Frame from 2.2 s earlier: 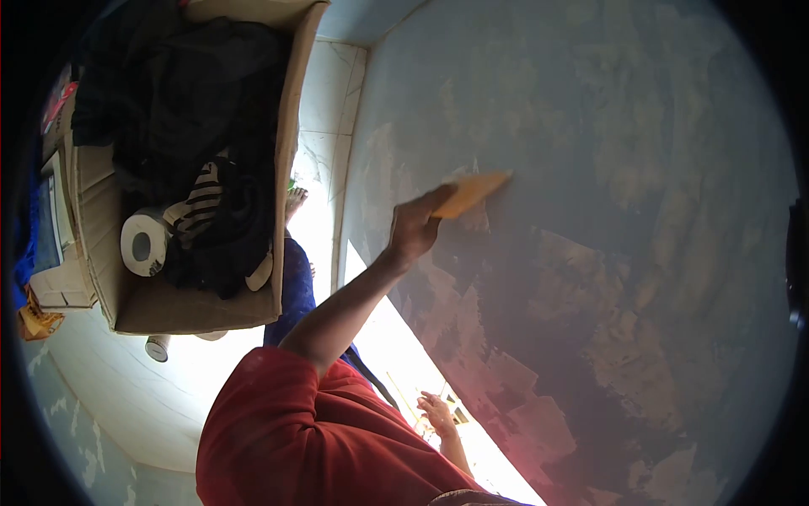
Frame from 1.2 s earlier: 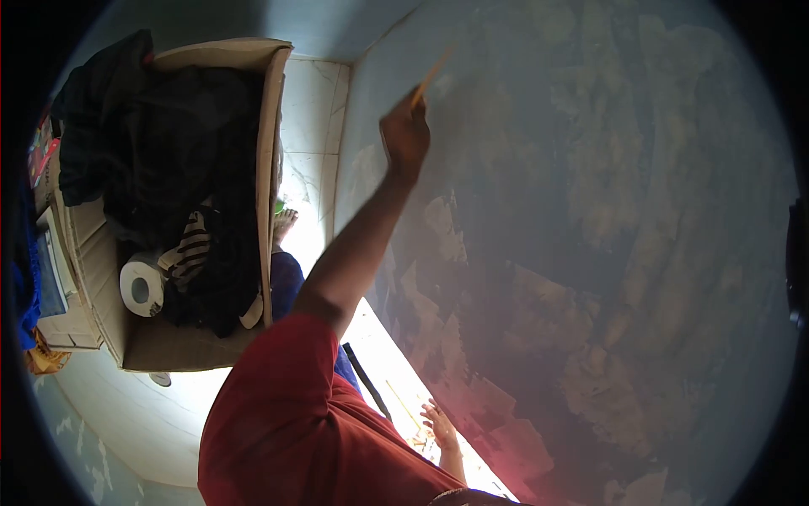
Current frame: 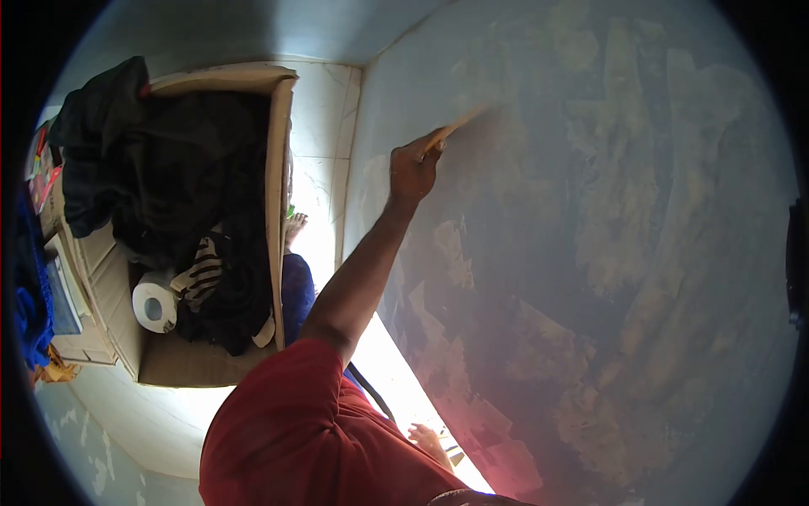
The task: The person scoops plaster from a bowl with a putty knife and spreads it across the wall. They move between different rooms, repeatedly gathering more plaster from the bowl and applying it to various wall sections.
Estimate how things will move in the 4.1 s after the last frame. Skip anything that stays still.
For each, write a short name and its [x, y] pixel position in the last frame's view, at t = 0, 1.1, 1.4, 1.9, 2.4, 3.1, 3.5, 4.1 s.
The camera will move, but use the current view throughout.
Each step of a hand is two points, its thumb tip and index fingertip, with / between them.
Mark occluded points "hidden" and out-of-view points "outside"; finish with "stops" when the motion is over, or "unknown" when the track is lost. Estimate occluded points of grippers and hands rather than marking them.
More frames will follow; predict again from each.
orange plastic putty knife: [455, 125] [385, 309] [345, 365] [313, 415] [270, 415] [214, 418] [197, 470] [190, 494]
round plaster bowl: [215, 355] [215, 355] [215, 355] [215, 355] [215, 355] [217, 390] [201, 442] [194, 461]
left hand: [441, 137]/[438, 123] [373, 319]/[378, 311] [342, 379]/[343, 360] [306, 422]/[307, 402] [220, 378]/[224, 368] [217, 412]/[207, 389] [211, 464]/[191, 443] [210, 483]/[178, 460]
right hand: [413, 428]/[414, 422] [411, 427]/[417, 416] [382, 426]/[383, 412] [325, 439]/[323, 437] [283, 425]/[282, 415] [229, 428]/[223, 417] [214, 474]/[204, 471] [212, 500]/[201, 494]

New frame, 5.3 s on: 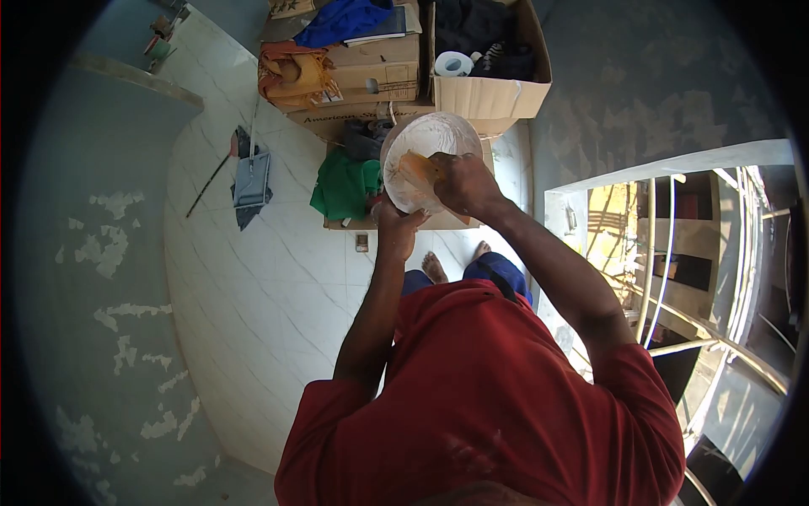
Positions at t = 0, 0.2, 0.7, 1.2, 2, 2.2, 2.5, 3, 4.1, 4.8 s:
orange plastic putty knife: [421, 170] [415, 182] [460, 203] [562, 268] [608, 341] [617, 325] [647, 293] [671, 268] [678, 289] [671, 300]
round plaster bowl: [431, 162] [433, 162] [460, 170] [558, 224] [600, 310] [601, 286] [595, 226] [620, 226] [675, 261] [674, 273]
left hand: [426, 213]/[408, 179] [430, 214]/[413, 182] [456, 218]/[436, 182] [538, 258]/[540, 229] [596, 315]/[592, 307] [594, 309]/[591, 292] [587, 257]/[584, 238] [614, 251]/[607, 234] [669, 264]/[660, 255] [712, 189]/[731, 178]
right hand: [444, 183]/[434, 164] [439, 192]/[428, 172] [471, 207]/[469, 191] [571, 277]/[573, 263] [611, 344]/[610, 335] [619, 331]/[617, 322] [648, 301]/[645, 291] [677, 272]/[672, 261] [686, 283]/[672, 269] [675, 292]/[669, 284]

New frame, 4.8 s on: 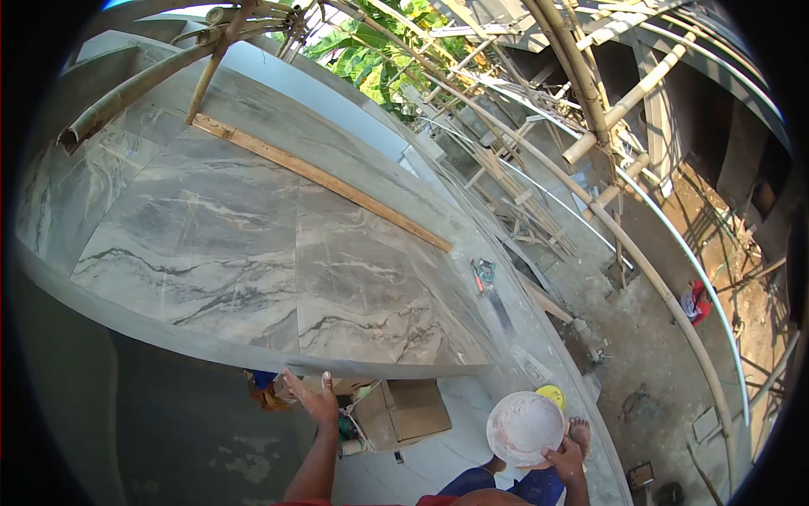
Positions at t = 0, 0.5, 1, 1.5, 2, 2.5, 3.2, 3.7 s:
orange plastic putty knife: [546, 463] [562, 457] [577, 451] [557, 461] outside outside [272, 467] [253, 425]
round plaster bowl: [526, 429] [535, 420] [550, 433] [527, 443] [401, 494] [323, 495] [266, 456] [252, 414]
left hand: [326, 377]/[287, 370] [427, 321]/[400, 257] [291, 86]/[300, 87] [293, 225]/[291, 204] outside/[354, 497] outside outside [286, 469]/[287, 469]
right hand: [543, 453]/[550, 436] [550, 447]/[558, 429] [562, 460]/[569, 445] [539, 470]/[554, 449] outside/[423, 502] [323, 499]/[335, 498] [265, 454]/[273, 456] [249, 414]/[256, 415]

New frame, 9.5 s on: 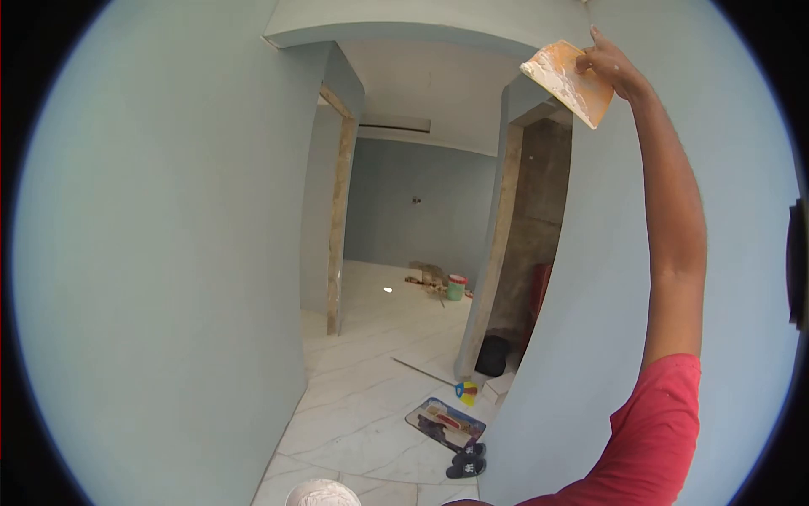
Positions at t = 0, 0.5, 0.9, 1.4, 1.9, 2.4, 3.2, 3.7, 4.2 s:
orange plastic putty knife: hidden hidden hidden [461, 433] [427, 339] [400, 309] [369, 267] [348, 259] [328, 251]
round plaster bowl: hidden hidden hidden [292, 437] [356, 361] [349, 325] [342, 284] [324, 283] [308, 281]

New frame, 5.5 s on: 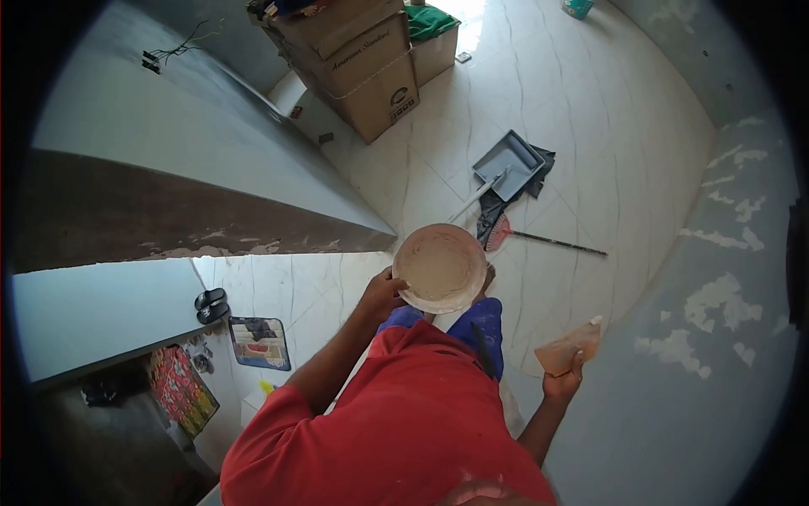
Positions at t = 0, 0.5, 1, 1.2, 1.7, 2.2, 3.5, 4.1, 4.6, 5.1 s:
orange plastic putty knife: [570, 348] [592, 158] [502, 43] [498, 16] outside outside outside outside outside outside
round plaster bowl: [439, 268] [433, 183] [400, 82] [399, 29] outside outside outside outside outside outside
left hand: [406, 285]/[410, 269] [417, 211]/[407, 201] [384, 99]/[381, 104] [375, 39]/[376, 45] outside outside outside outside outside outside
right hand: [581, 354]/[578, 343] [607, 151]/[598, 146] [512, 36]/[503, 39] [508, 9]/[501, 13] outside outside outside outside outside outside

